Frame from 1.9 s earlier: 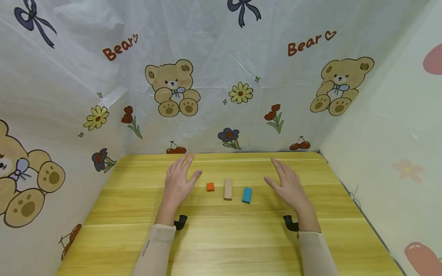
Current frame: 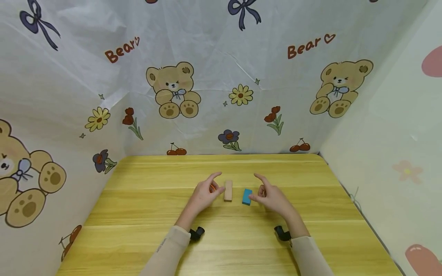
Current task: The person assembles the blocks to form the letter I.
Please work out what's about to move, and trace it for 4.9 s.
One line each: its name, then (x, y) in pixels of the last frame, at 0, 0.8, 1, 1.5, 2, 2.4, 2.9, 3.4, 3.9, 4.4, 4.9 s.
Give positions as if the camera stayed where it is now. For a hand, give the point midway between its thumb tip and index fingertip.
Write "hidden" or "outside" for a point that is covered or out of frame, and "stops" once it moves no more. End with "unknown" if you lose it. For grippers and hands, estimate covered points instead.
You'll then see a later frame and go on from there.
blue rectangular block: (247, 197) (247, 197) (247, 197) (247, 197) (247, 197) (248, 197) (247, 195) (244, 195) (240, 196) (235, 199) (232, 203)
left hand: (226, 181) (229, 187) stops
right hand: (254, 186) (250, 194) (249, 196) (250, 199) (252, 198) (252, 199) (251, 197) (249, 196) (245, 198) (239, 202) (236, 205)

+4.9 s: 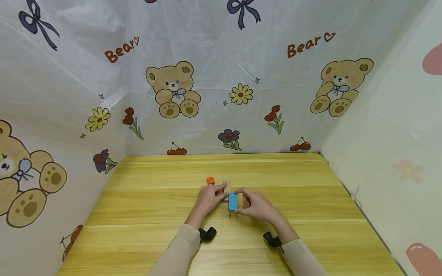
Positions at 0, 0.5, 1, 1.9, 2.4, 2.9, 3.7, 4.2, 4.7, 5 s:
blue rectangular block: (233, 202) (231, 207) (229, 209) (229, 209) (228, 210) (229, 212) (229, 215) stops
left hand: (231, 189) (231, 189) (231, 189) (231, 189) (231, 190) (231, 194) (232, 198) (232, 201) stops
right hand: (237, 205) (234, 209) (233, 211) (232, 211) (232, 212) (233, 214) (232, 214) (232, 209) stops

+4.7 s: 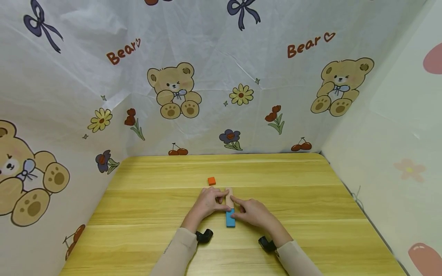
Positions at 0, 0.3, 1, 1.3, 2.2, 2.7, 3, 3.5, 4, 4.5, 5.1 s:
small orange cube: (212, 181) (212, 181) (212, 181) (212, 181) (212, 181) (212, 181) (212, 181) (212, 180) (213, 178) (221, 178) (227, 180)
left hand: (233, 202) (233, 202) (229, 189) (226, 187) (216, 182) (214, 181) (214, 181) (213, 181) (215, 178) (223, 179) (228, 180)

